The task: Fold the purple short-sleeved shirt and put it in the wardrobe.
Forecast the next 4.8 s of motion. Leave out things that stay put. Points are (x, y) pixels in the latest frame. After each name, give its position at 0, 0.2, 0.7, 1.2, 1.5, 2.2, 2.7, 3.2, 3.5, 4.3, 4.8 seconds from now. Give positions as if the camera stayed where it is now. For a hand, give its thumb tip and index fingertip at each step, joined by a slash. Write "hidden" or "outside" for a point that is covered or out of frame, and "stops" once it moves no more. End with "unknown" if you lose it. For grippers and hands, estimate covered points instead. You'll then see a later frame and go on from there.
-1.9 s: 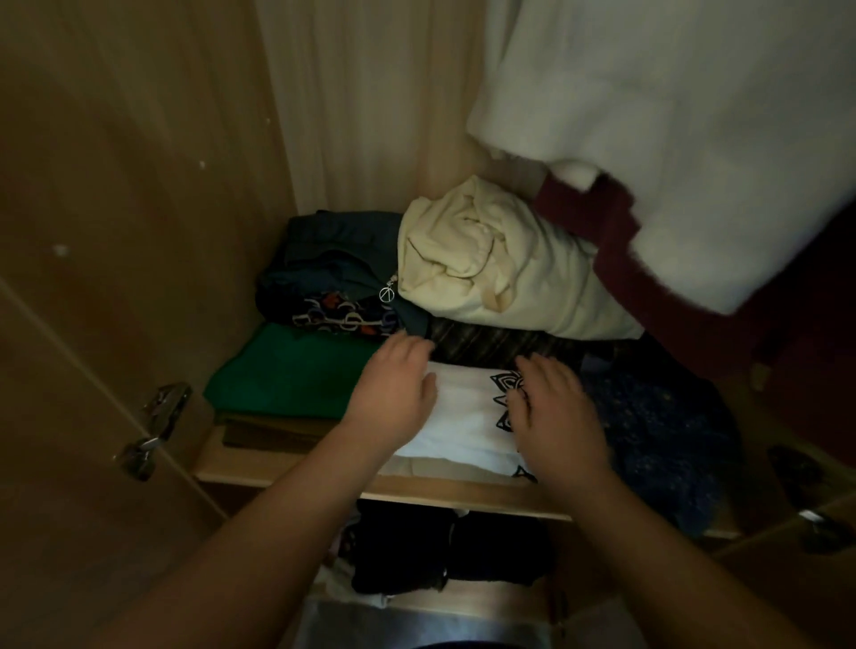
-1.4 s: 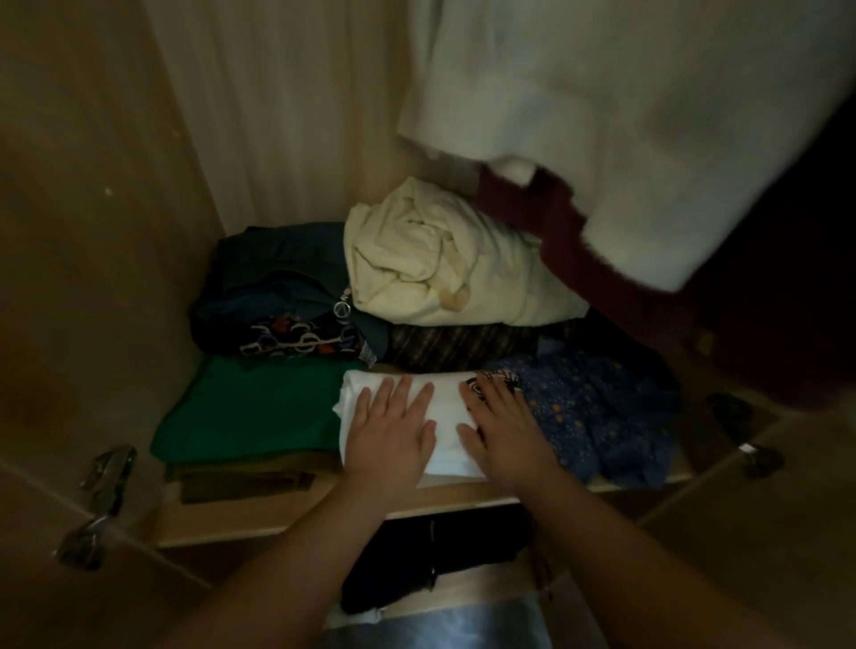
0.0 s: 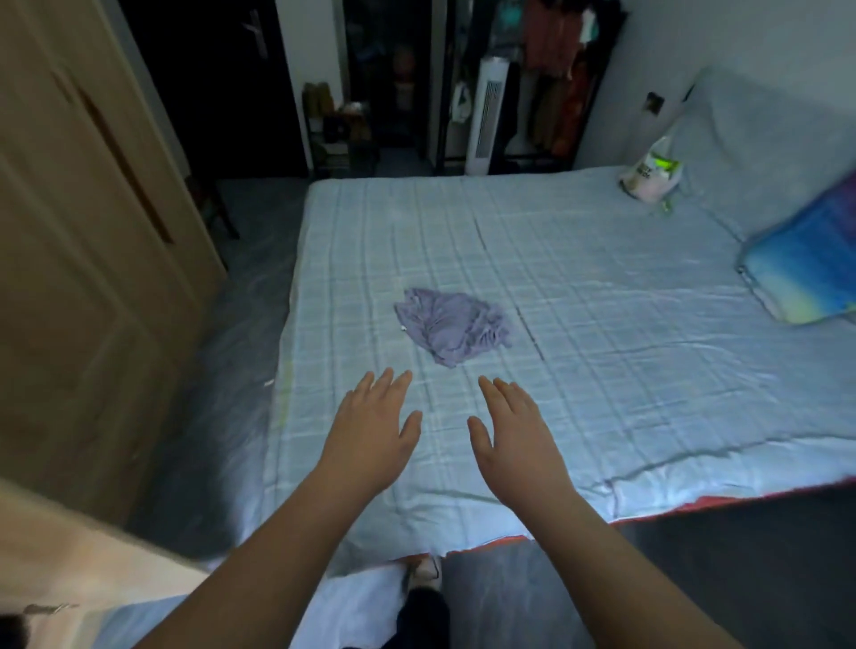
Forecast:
purple short-sleeved polo shirt: (451, 324) (451, 324) (451, 324) (455, 321) (455, 323) (497, 315) (514, 357) (491, 360) (531, 339) (542, 313) (560, 334)
left hand: (416, 409)/(404, 368) (429, 368)/(417, 338) (469, 317)/(461, 307) (497, 333)/(494, 322) (497, 335)/(491, 326) (498, 281)/(504, 268) (524, 261)/(511, 261) (494, 238)/(508, 217) (471, 240)/(459, 222) (463, 153)/(459, 152) (495, 198)/(495, 205)
right hand: (473, 416)/(485, 375) (480, 364)/(488, 336) (513, 315)/(517, 304) (506, 335)/(504, 322) (505, 333)/(501, 330) (542, 312)/(528, 299) (559, 373)/(533, 367) (561, 321)/(556, 322) (602, 201)/(574, 227) (675, 116)/(656, 159) (698, 193)/(688, 201)

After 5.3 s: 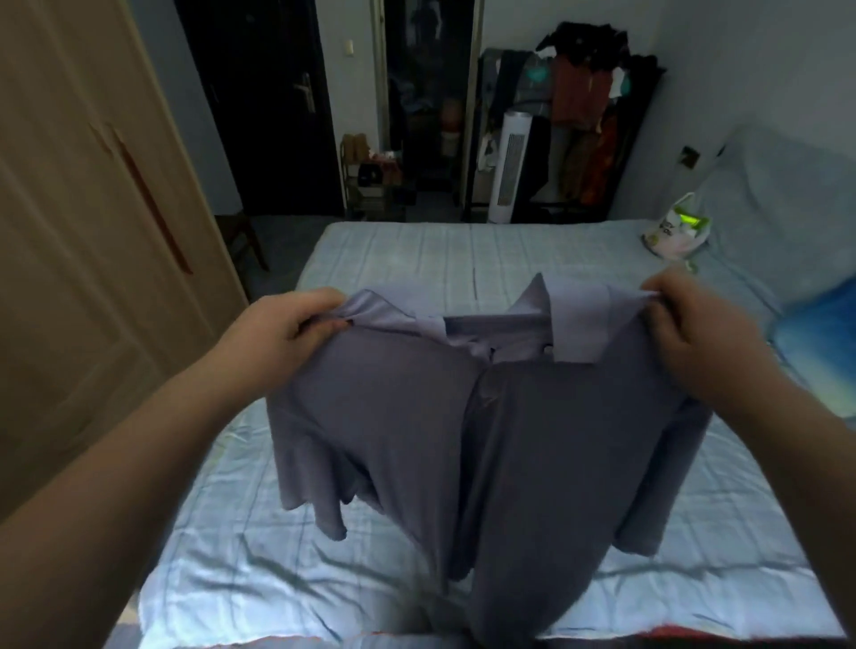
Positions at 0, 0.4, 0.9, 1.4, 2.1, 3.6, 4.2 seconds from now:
purple short-sleeved polo shirt: (488, 455) (514, 436) (488, 441) (491, 455) (490, 465) (502, 480) (500, 488)
left hand: (342, 321)/(348, 319) (427, 338)/(427, 339) (432, 369)/(431, 370) (440, 392)/(435, 374) (463, 569)/(445, 570) (415, 622)/(413, 631) outside/(393, 639)
right hand: (647, 306)/(640, 301) (564, 329)/(569, 328) (521, 371)/(523, 372) (530, 390)/(530, 380) (542, 560)/(551, 563) (638, 600)/(640, 594) (647, 627)/(646, 621)

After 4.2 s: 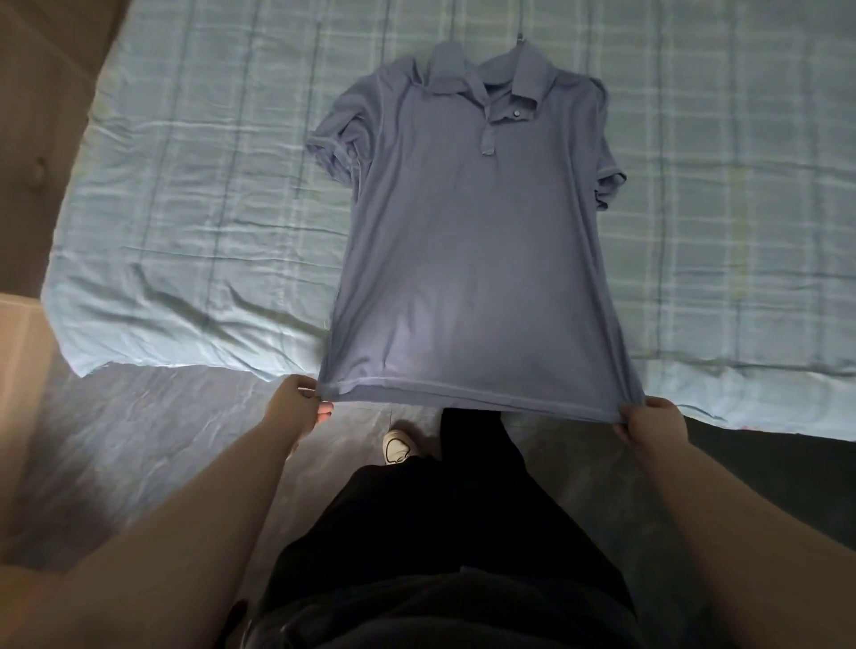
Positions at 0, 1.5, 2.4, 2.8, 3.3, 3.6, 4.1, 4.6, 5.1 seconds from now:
purple short-sleeved polo shirt: (479, 241) (484, 197) (479, 185) (478, 198) (483, 214) (471, 213) (489, 200) (514, 183) (509, 183)
left hand: (310, 406)/(315, 391) (464, 63)/(442, 70) (426, 59)/(425, 64) (439, 76)/(420, 76) (530, 115)/(543, 104) (573, 146)/(586, 132) (635, 156)/(639, 133) (632, 165)/(638, 145) (646, 173)/(645, 147)
right hand: (621, 416)/(622, 407) (518, 69)/(541, 64) (564, 77)/(560, 65) (552, 88)/(561, 88) (614, 160)/(610, 155) (621, 170)/(621, 170) (710, 160)/(716, 142) (648, 193)/(659, 196) (688, 213)/(686, 211)

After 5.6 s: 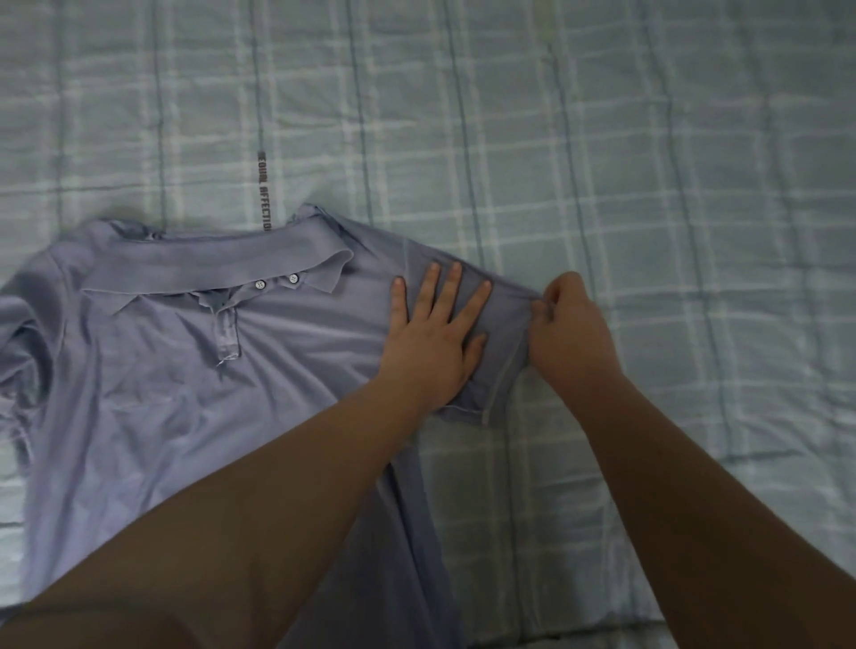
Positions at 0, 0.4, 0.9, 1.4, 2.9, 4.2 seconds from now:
purple short-sleeved polo shirt: (234, 435) (210, 453) (216, 455) (224, 446) (99, 440) (197, 485)
left hand: (480, 332)/(477, 283) (405, 339)/(416, 316) (267, 334)/(285, 329) (170, 356)/(176, 345) outside (97, 438)/(98, 390)
right hand: (539, 306)/(545, 307) (469, 298)/(473, 304) (342, 337)/(348, 297) (294, 348)/(308, 297) outside (207, 444)/(214, 387)

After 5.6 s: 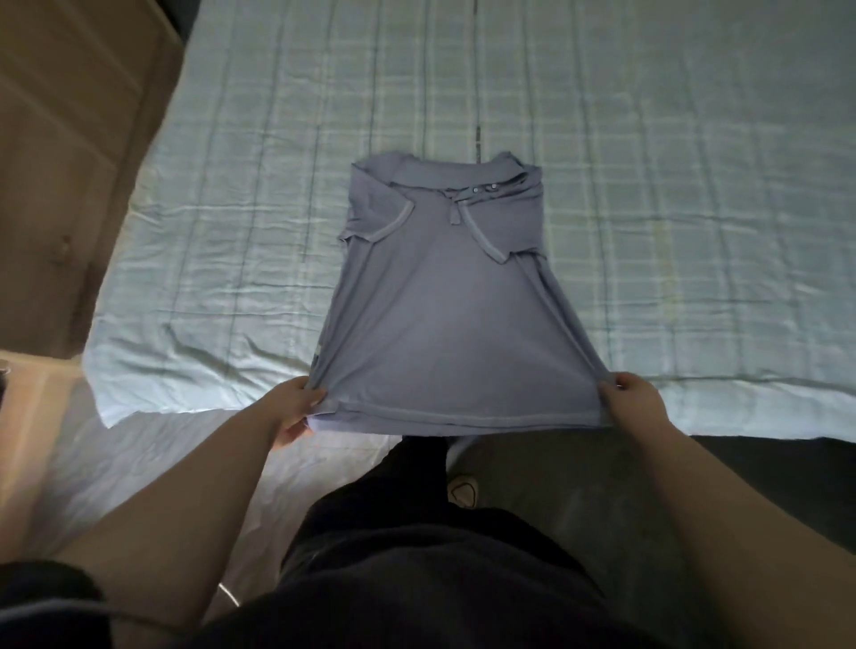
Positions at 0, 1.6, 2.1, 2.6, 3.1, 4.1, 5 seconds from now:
purple short-sleeved polo shirt: (455, 301) hidden (451, 224) (451, 224) (451, 224) (452, 226) (392, 223)

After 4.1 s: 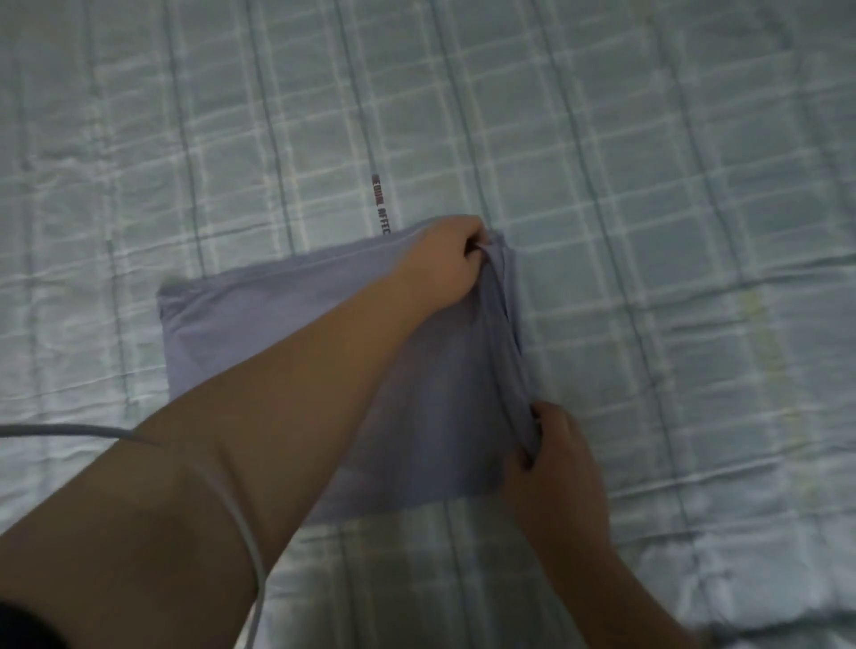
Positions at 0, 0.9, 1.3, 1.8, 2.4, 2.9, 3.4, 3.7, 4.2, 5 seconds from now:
purple short-sleeved polo shirt: (368, 381) (264, 402) (289, 393) (291, 393) (259, 399) (259, 399) (259, 399) (259, 399) (230, 473) (254, 392)
left hand: (470, 252)/(476, 252) (191, 352)/(171, 316) (202, 325)/(188, 299) (146, 297)/(166, 306) (203, 437)/(200, 388) (235, 484)/(222, 438) (214, 537)/(237, 477) (198, 557)/(225, 497) (138, 602)/(157, 564) (173, 386)/(156, 353)
right hand: (513, 455)/(524, 416) (149, 553)/(167, 501) (214, 432)/(223, 417) (204, 343)/(214, 300) (282, 429)/(286, 377) (327, 471)/(323, 418) (355, 496)/(325, 456) (352, 515)/(327, 473) (336, 586)/(313, 542) (296, 343)/(303, 320)

